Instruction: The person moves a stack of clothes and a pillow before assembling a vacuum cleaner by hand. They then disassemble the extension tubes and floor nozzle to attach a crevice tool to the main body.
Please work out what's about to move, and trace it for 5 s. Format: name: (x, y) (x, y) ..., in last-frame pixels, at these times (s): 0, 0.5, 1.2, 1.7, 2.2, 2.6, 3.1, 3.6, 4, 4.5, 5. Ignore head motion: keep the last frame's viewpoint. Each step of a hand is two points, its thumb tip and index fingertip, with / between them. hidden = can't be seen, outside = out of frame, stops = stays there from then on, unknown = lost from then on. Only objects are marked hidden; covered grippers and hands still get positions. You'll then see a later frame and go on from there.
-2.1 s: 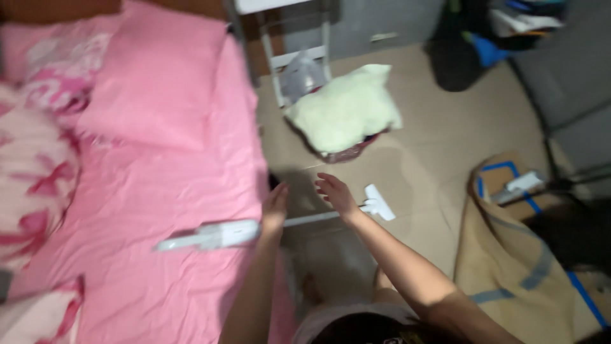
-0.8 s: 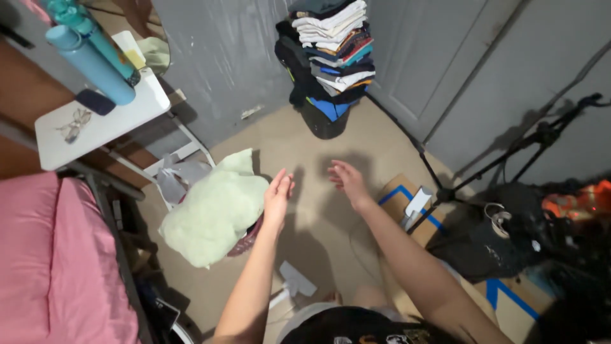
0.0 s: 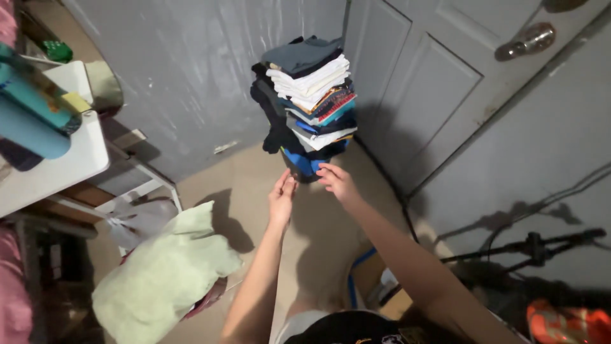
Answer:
stack of folded clothes on a dark basket: (305, 100) (305, 100) (313, 97) (310, 110) (316, 110) (319, 110) (316, 110) (292, 115) (279, 119) stops
left hand: (291, 180)/(289, 171) (297, 107)/(296, 102) (327, 23)/(312, 15) (332, 19)/(316, 15) (333, 28)/(317, 26) (331, 33)/(316, 25) (326, 32)/(311, 24) (306, 32)/(290, 24) (292, 36)/(278, 24) (289, 35)/(276, 27) (286, 35)/(276, 32)
right hand: (324, 171)/(319, 166) (338, 110)/(334, 108) (372, 85)/(367, 86) (368, 89)/(365, 95) (363, 79)/(357, 84) (362, 77)/(356, 83) (360, 82)/(353, 87) (357, 79)/(350, 85) (356, 75)/(349, 81) (353, 68)/(345, 75) (324, 52)/(315, 60)

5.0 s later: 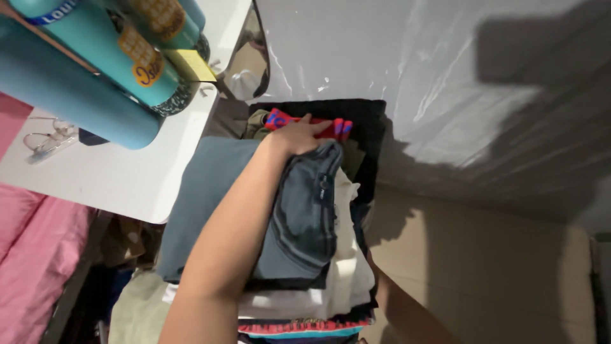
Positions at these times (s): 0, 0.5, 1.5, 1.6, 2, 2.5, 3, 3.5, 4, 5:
stack of folded clothes on a dark basket: (282, 215) (301, 192) (279, 206) stops
pale green pillow on a maroon basket: (141, 311) (141, 311) (141, 311) (141, 311) (141, 311) (141, 311) (141, 311) (149, 295) (158, 308) outside
left hand: (331, 143)/(330, 120) (302, 107)/(298, 107) outside outside outside outside (97, 331)/(91, 321) (115, 305)/(103, 296) (131, 320)/(112, 307) outside
right hand: (390, 198)/(370, 196) (380, 200)/(361, 199) (211, 337)/(214, 312) outside/(204, 325) outside/(223, 338) (212, 328)/(228, 316) (199, 311)/(219, 305) (195, 295)/(210, 284) (201, 314)/(215, 301) outside

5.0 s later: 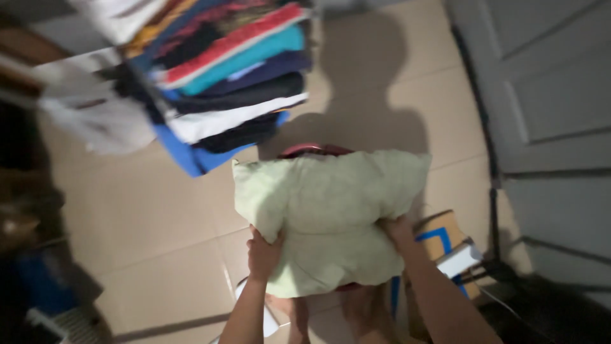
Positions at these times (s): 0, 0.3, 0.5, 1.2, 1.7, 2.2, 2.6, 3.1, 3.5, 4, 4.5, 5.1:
pale green pillow on a maroon basket: (327, 220) (367, 190) (381, 166) (384, 94) (363, 69) (326, 59) (315, 78) stops
white stick vacuum cleaner: (258, 311) (258, 311) (258, 311) (258, 311) (258, 311) (258, 311) (258, 311) (258, 311) (258, 311) (258, 311) (258, 311) outside
left hand: (284, 232)/(248, 225) (323, 196)/(287, 189) (339, 167)/(305, 161) (344, 103)/(314, 105) (322, 82)/(298, 93) (283, 76)/(258, 86) (283, 141)/(251, 146) (212, 248)/(184, 249) outside outside outside outside
right hand: (374, 220)/(386, 206) (408, 194)/(425, 182) (422, 170)/(446, 161) (425, 95)/(444, 95) (404, 62)/(422, 61) (368, 45)/(387, 31) (354, 87)/(354, 75) (272, 201)/(265, 198) (144, 342)/(139, 334) outside outside outside

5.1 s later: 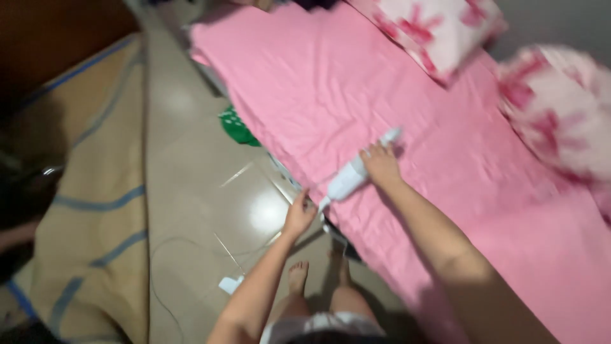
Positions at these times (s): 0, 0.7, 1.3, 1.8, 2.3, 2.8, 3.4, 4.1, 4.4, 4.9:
white stick vacuum cleaner: (334, 193) (272, 268) outside outside outside outside outside outside outside outside
tan rug with blue and yellow circles: (91, 201) (91, 201) (91, 201) (91, 201) (91, 201) (91, 201) (91, 201) outside outside outside
left hand: (315, 207)/(306, 186) (299, 255)/(272, 237) outside outside outside outside outside outside outside outside
right hand: (366, 161)/(361, 150) (307, 218)/(301, 209) outside outside outside outside outside outside outside outside/(222, 337)

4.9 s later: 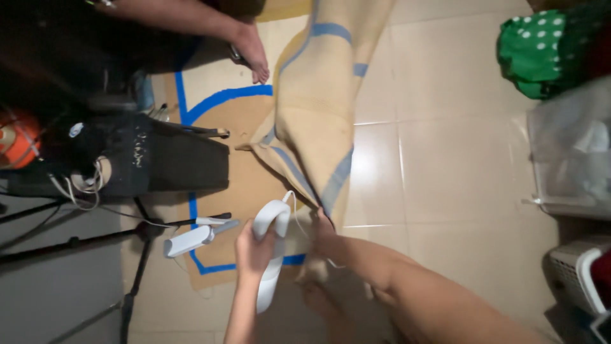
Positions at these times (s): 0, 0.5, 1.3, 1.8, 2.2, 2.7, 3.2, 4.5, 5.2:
white stick vacuum cleaner: (270, 263) (282, 228) (294, 197) (339, 208) (362, 229) (383, 179) (400, 207) (443, 133) (386, 162)
tan rug with blue and yellow circles: (301, 124) (314, 116) (301, 105) (283, 80) stops
left hand: (272, 227)/(267, 221) (279, 192)/(278, 186) (294, 174)/(288, 164) (342, 183)/(342, 175) (364, 201)/(362, 188) (418, 158)/(410, 145) (519, 215)/(512, 190) (426, 204)/(421, 181) (383, 189)/(380, 195)
right hand: (322, 243)/(324, 227) (360, 238)/(353, 214) (336, 147)/(337, 140) (405, 182)/(404, 187) (417, 188)/(416, 181) (426, 157)/(434, 137) (529, 211)/(511, 160) (439, 215)/(453, 169) (348, 249)/(372, 198)

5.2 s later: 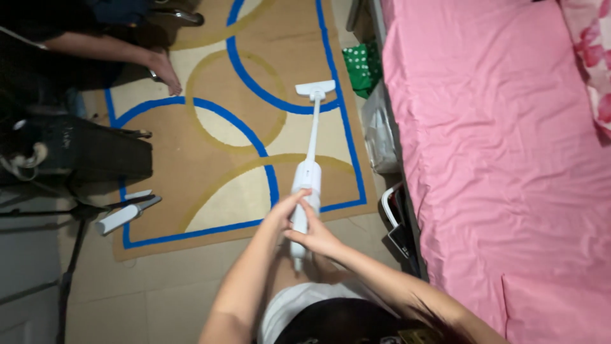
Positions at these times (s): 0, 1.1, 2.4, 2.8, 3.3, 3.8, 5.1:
white stick vacuum cleaner: (308, 172) (296, 196) (262, 155) (229, 164) (231, 177) (236, 173) (227, 184)
left hand: (310, 191)/(312, 199) (285, 225)/(273, 216) (234, 184)/(234, 160) (200, 199)/(191, 182) (220, 215)/(207, 205) (239, 189)/(225, 172) (252, 154)/(248, 154)
right hand: (287, 234)/(302, 197) (309, 200)/(297, 178) (277, 154)/(272, 146) (245, 157)/(238, 152) (241, 166)/(233, 165) (241, 169)/(236, 167) (258, 141)/(253, 141)

